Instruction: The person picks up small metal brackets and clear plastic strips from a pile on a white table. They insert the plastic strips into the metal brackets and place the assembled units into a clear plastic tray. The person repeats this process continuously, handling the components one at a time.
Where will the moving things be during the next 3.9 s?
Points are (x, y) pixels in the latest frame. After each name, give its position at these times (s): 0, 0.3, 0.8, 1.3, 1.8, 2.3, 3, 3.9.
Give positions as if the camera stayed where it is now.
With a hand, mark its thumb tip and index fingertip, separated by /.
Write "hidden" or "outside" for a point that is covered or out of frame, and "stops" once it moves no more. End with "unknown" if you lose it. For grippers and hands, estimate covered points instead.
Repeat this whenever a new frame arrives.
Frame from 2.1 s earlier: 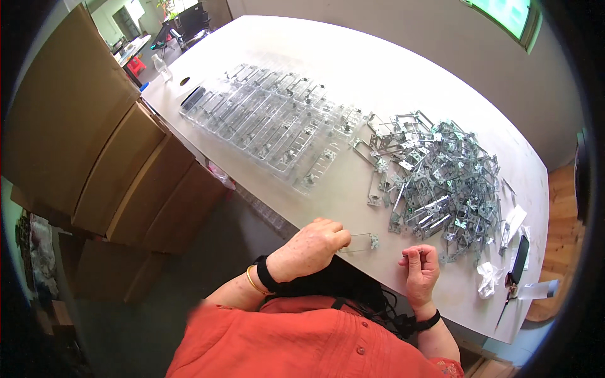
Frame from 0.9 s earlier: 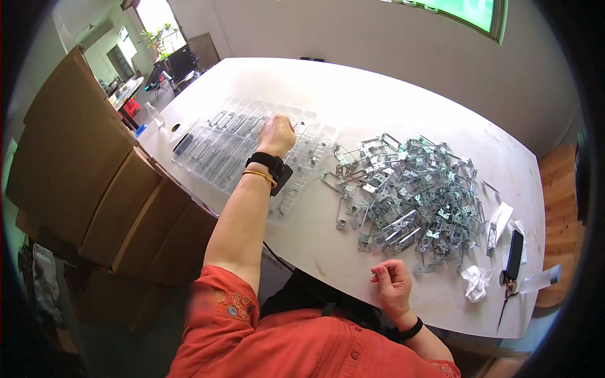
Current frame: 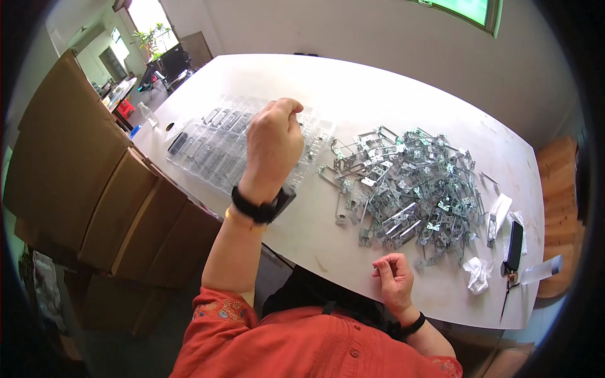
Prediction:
thin metal pin tool: (375, 267) (378, 270) (374, 266) (373, 266) (387, 277) (401, 287) stops
left hand: (288, 114)/(298, 108) (314, 229)/(335, 235) (315, 344)/(322, 336) (349, 339)/(353, 318) (376, 280)/(386, 275) (382, 236)/(376, 228) (385, 218)/(385, 215) (375, 235)/(376, 232)
right hand: (380, 262)/(381, 262) (382, 264)/(382, 264) (378, 262)/(380, 261) (376, 260)/(379, 259) (378, 264)/(380, 263) (406, 281)/(406, 281) stops

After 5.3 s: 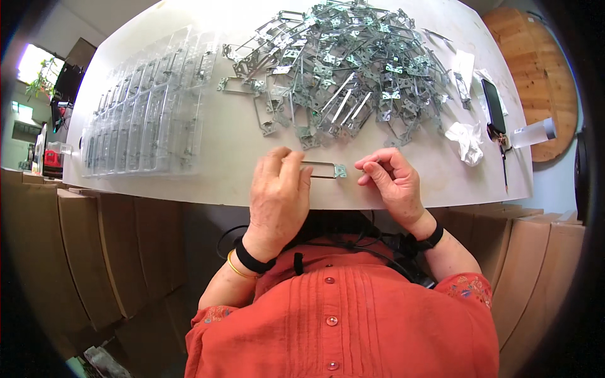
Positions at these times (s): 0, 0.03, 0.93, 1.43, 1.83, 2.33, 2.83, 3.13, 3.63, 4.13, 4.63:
thin metal pin tool: (364, 170) (364, 171) (367, 159) (360, 158) (357, 159) (357, 159) (357, 160) (355, 161) (358, 165) stops
left hand: (311, 172)/(307, 157) (309, 170)/(303, 155) (307, 187)/(299, 161) stops
right hand: (368, 167)/(367, 163) (368, 167)/(367, 163) (367, 162)/(362, 152) (358, 161)/(358, 153) (355, 163)/(356, 155) (355, 164)/(356, 156) (355, 164)/(356, 156) (355, 163)/(358, 158) (357, 167)/(360, 161) stops

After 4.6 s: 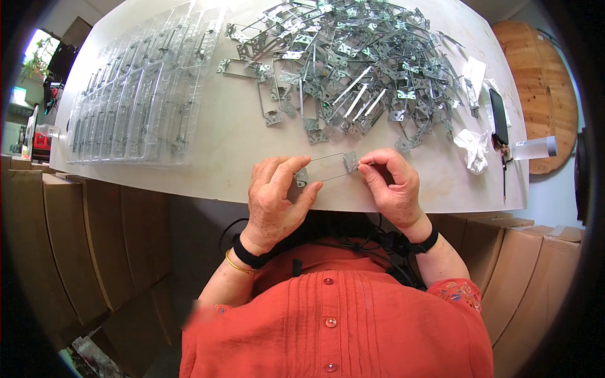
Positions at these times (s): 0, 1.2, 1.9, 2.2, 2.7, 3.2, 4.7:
metal bracket: (326, 169) (326, 168) (329, 173) (327, 170) (327, 167) (315, 175) (335, 191)
thin metal pin tool: (363, 166) (362, 167) (361, 165) (352, 173) (348, 181) (350, 178) (366, 164)
left hand: (312, 184)/(306, 159) (313, 183)/(306, 158) (313, 184)/(314, 156) (308, 179)/(309, 147) (316, 176)/(300, 168) (306, 170)/(297, 171) (332, 203)/(335, 173)
right hand: (362, 169)/(367, 162) (357, 169)/(365, 164) (359, 168)/(364, 162) (354, 176)/(360, 170) (350, 182)/(355, 174) (348, 182)/(353, 175) (364, 168)/(364, 156)

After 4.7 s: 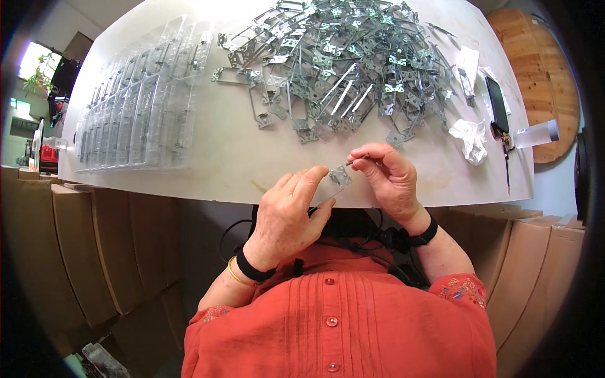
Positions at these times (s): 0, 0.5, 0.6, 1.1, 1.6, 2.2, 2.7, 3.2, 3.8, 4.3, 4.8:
metal bracket: (327, 188) (328, 189) (328, 189) (329, 188) (334, 184) (337, 184) (339, 184) (338, 182) (319, 181) stops
thin metal pin tool: (357, 160) (351, 164) (351, 164) (351, 165) (351, 168) (354, 166) (357, 164) (355, 162) (355, 165) (350, 168) (349, 169)
left hand: (326, 201)/(325, 170) (327, 201)/(327, 169) (327, 201)/(327, 169) (328, 201)/(328, 169) (332, 200)/(330, 168) (335, 198)/(331, 168) (335, 198)/(332, 168) (335, 197)/(332, 165) (323, 191)/(315, 160) stops

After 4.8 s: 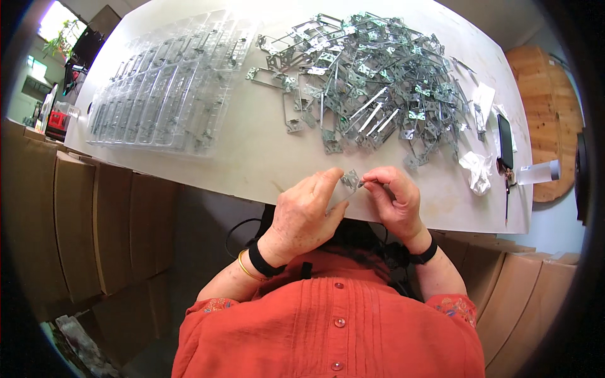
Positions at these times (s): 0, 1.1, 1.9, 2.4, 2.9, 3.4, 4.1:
metal bracket: (341, 190) (344, 192) (346, 190) (349, 189) (357, 183) (360, 180) (335, 158)
thin metal pin tool: (367, 183) (365, 184) (367, 182) (369, 182) (371, 183) (379, 178) (374, 180)
left hand: (342, 201)/(342, 172) (343, 202)/(342, 174) (344, 202)/(343, 172) (347, 202)/(344, 173) (349, 196)/(348, 174) (350, 194)/(352, 161) (341, 169)/(334, 140)
right hand: (365, 182)/(369, 176) (365, 186)/(369, 181) (367, 185)/(369, 178) (370, 182)/(372, 178) (373, 183)/(374, 180) (383, 178)/(383, 175) (379, 178)/(378, 174)

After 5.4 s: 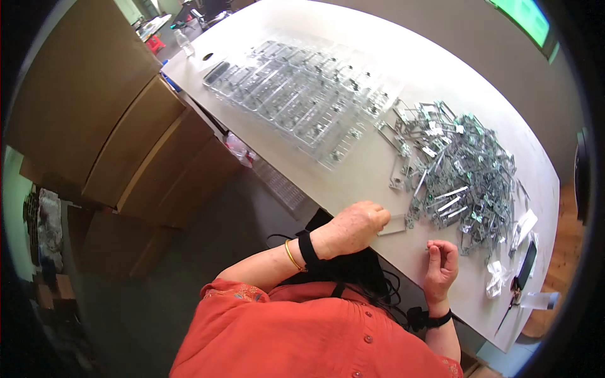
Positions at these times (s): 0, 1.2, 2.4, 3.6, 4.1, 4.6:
metal bracket: (393, 224) (209, 61) (228, 60) (234, 66) (233, 67) (229, 67)
left hand: (378, 228)/(379, 225) (215, 71)/(215, 73) (221, 72)/(222, 72) (224, 77)/(227, 71) (222, 77)/(225, 70) (220, 77)/(222, 69)
right hand: (433, 248)/(434, 245) (439, 233)/(442, 234) (442, 240)/(445, 242) stops

